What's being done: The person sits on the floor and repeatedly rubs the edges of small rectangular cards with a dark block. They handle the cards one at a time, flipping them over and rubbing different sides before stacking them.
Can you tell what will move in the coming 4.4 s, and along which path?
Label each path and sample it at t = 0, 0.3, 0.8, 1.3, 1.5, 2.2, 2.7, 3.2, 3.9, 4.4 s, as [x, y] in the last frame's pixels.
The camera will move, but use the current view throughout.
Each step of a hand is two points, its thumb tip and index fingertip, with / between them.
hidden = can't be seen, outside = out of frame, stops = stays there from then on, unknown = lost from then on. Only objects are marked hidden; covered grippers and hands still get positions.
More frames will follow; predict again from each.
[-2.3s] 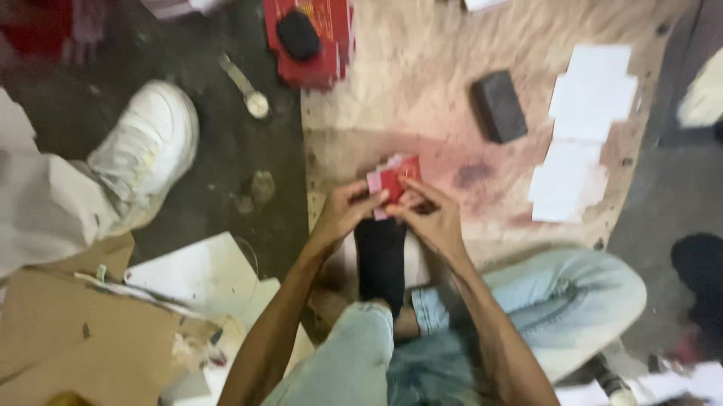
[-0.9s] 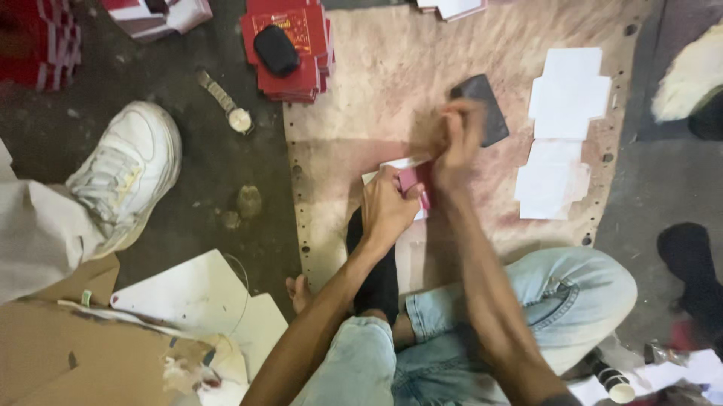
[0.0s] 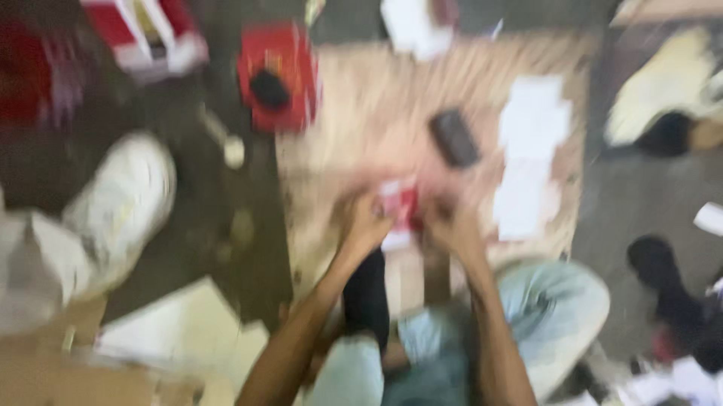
dark rectangular block: [454, 138] [454, 138] [454, 138] [451, 134] [451, 146] [424, 198] [420, 195] [407, 210] [464, 152] [464, 152]
bunch of red and white die-cut cards: [398, 212] [386, 207] [382, 208] [391, 211] [392, 210] [379, 211] [382, 212] [384, 208] [398, 158] [420, 42]
left hand: [404, 215]/[389, 186] [381, 231]/[382, 192] [400, 268]/[402, 216] [405, 265]/[406, 215] [402, 266]/[402, 218] [399, 260]/[396, 226] [390, 263]/[387, 226] [381, 249]/[370, 216] [335, 167]/[325, 147] [255, 84]/[242, 80]
right hand: [417, 194]/[418, 193] [388, 227]/[398, 215] [454, 159]/[438, 160] [438, 145]/[464, 119] [436, 144]/[461, 122] [421, 195]/[444, 173] [411, 200]/[429, 177] [400, 225]/[413, 194] [429, 151]/[430, 126] [339, 84]/[358, 68]

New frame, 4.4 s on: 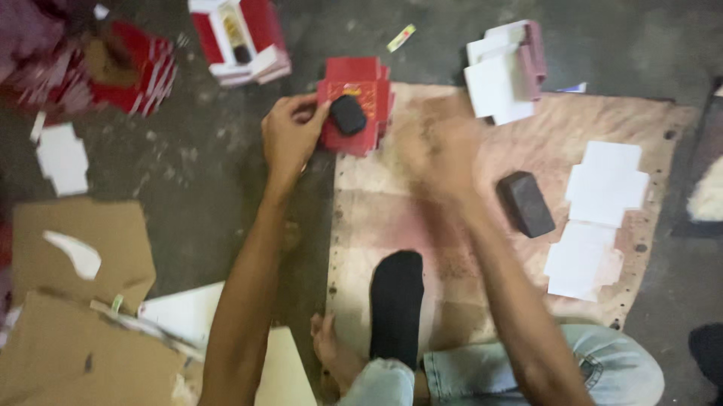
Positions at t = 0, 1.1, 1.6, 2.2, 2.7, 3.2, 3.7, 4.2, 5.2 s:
bunch of red and white die-cut cards: hidden [446, 238] [446, 244] [416, 271] [411, 275] [439, 246] [422, 241] [436, 242] [437, 234]
left hand: [330, 102]/[317, 96] [434, 247]/[437, 227] [426, 248]/[431, 229] [369, 293]/[399, 268] [379, 282]/[402, 268] [421, 265]/[429, 247] [429, 252]/[420, 241] [437, 257]/[446, 230] [431, 287]/[455, 259]
right hand: [413, 116]/[435, 103] [461, 255]/[465, 236] [450, 255]/[474, 223] [436, 294]/[453, 248] [447, 297]/[434, 237] [467, 246]/[477, 244] [428, 256]/[428, 257] [451, 256]/[455, 230] [489, 226]/[484, 222]

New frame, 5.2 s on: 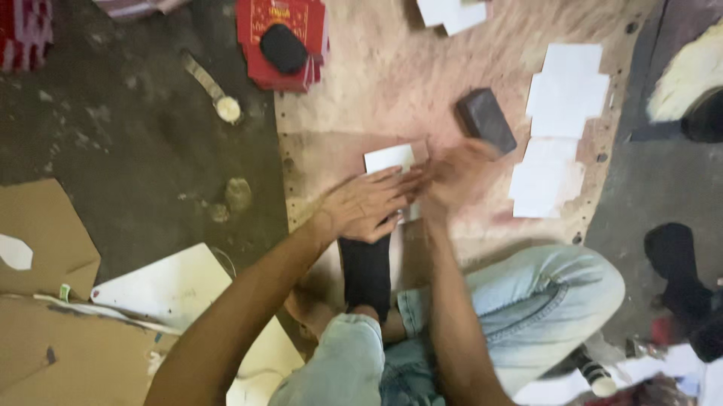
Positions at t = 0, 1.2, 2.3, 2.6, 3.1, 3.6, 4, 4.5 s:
dark rectangular block: [486, 122] [486, 122] [476, 120] [452, 165] [419, 164] [477, 104] stops
bunch of red and white die-cut cards: [398, 171] [395, 180] [403, 176] [401, 180] [398, 180] [400, 180] [387, 201] [416, 191]
left hand: [396, 226]/[418, 195] [402, 216]/[388, 177] [420, 221]/[415, 157] [406, 222]/[382, 157] [400, 224]/[374, 154] [394, 191]/[387, 163] [378, 214]/[377, 203] [391, 207]/[381, 161]
right hand: [443, 149]/[439, 147] [406, 188]/[415, 190] [455, 131]/[493, 106] [436, 162]/[452, 144] [406, 174]/[432, 147] [451, 148]/[463, 122] [395, 225]/[391, 192] [437, 202]/[454, 173]

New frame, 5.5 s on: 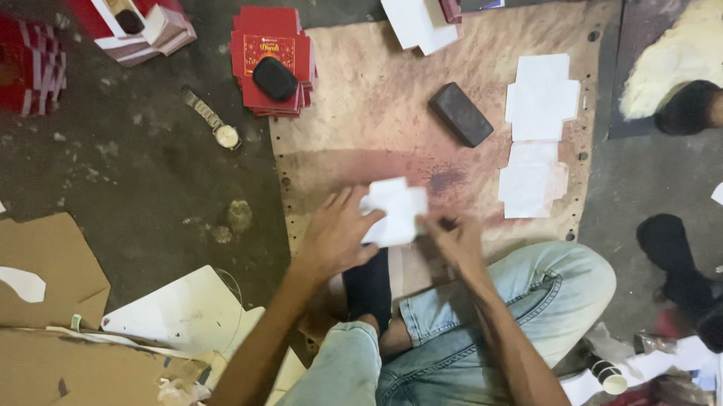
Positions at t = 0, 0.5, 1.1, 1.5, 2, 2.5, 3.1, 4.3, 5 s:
dark rectangular block: [461, 114] [461, 114] [461, 114] [461, 114] [461, 114] [461, 114] [461, 114] [461, 114] [420, 178]
bunch of red and white die-cut cards: [393, 212] [387, 190] [376, 196] [396, 191] [387, 190] [402, 193] [402, 191] [391, 189] [383, 188]
left hand: [370, 246]/[379, 216] [384, 212]/[374, 189] [373, 210]/[369, 199] [407, 197]/[392, 182] [412, 194]/[392, 179] [408, 188]/[385, 166] [410, 196]/[388, 172] [412, 250]/[412, 198] [401, 243]/[397, 203]
right hand: [420, 221]/[424, 219] [413, 217]/[415, 202] [385, 221]/[383, 195] [430, 209]/[421, 185] [418, 116]/[417, 94] [545, 173]/[519, 170] [419, 197]/[417, 200] [458, 131]/[481, 117] [423, 180]/[446, 155]

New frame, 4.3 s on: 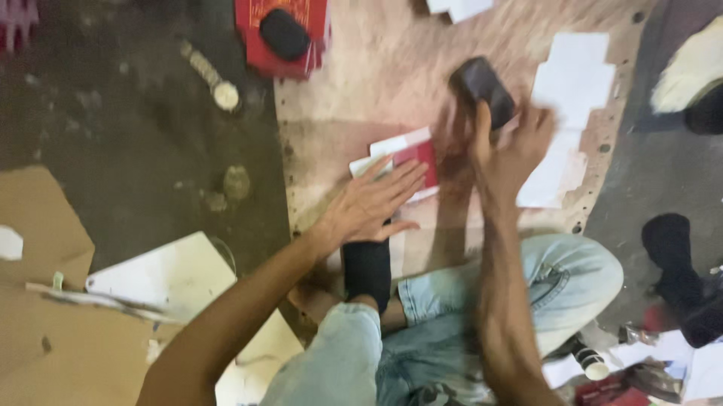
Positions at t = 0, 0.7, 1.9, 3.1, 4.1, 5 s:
dark rectangular block: [482, 92] [429, 156] [504, 87] stops
bunch of red and white die-cut cards: [400, 166] [391, 164] [417, 184] [388, 212] [379, 179] [412, 175]
left hand: [417, 230]/[421, 177] [406, 223]/[405, 181] [408, 196]/[415, 164] [355, 235]/[377, 202] [374, 183]/[377, 172] [421, 176]/[401, 165]
right hand: [478, 108]/[504, 95] [434, 158]/[460, 134] [433, 194]/[426, 181] [419, 215]/[417, 210] [385, 200]/[387, 172] [564, 122]/[624, 60]

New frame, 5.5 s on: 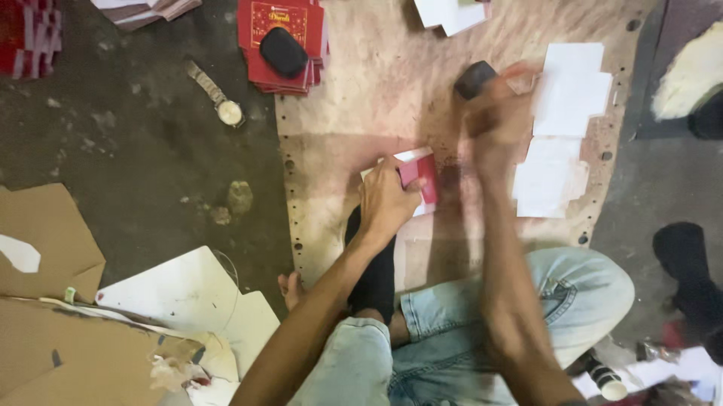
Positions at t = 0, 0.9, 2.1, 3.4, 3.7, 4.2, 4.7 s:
dark rectangular block: [479, 82] [479, 82] [480, 87] [438, 170] [459, 120] [484, 110] [484, 110]
bunch of red and white die-cut cards: [409, 182] [411, 183] [404, 183] [396, 188] [402, 185] [410, 167] outside
left hand: [425, 180]/[410, 152] [394, 197]/[385, 162] [418, 243]/[418, 192] [401, 233]/[400, 199] [411, 225]/[386, 181] [425, 175]/[410, 140] [294, 56]/[252, 21]
right hand: [497, 76]/[505, 53] [430, 197]/[441, 201] [460, 96]/[507, 52] [417, 177]/[452, 141] [447, 148]/[462, 123] [414, 194]/[437, 160] outside

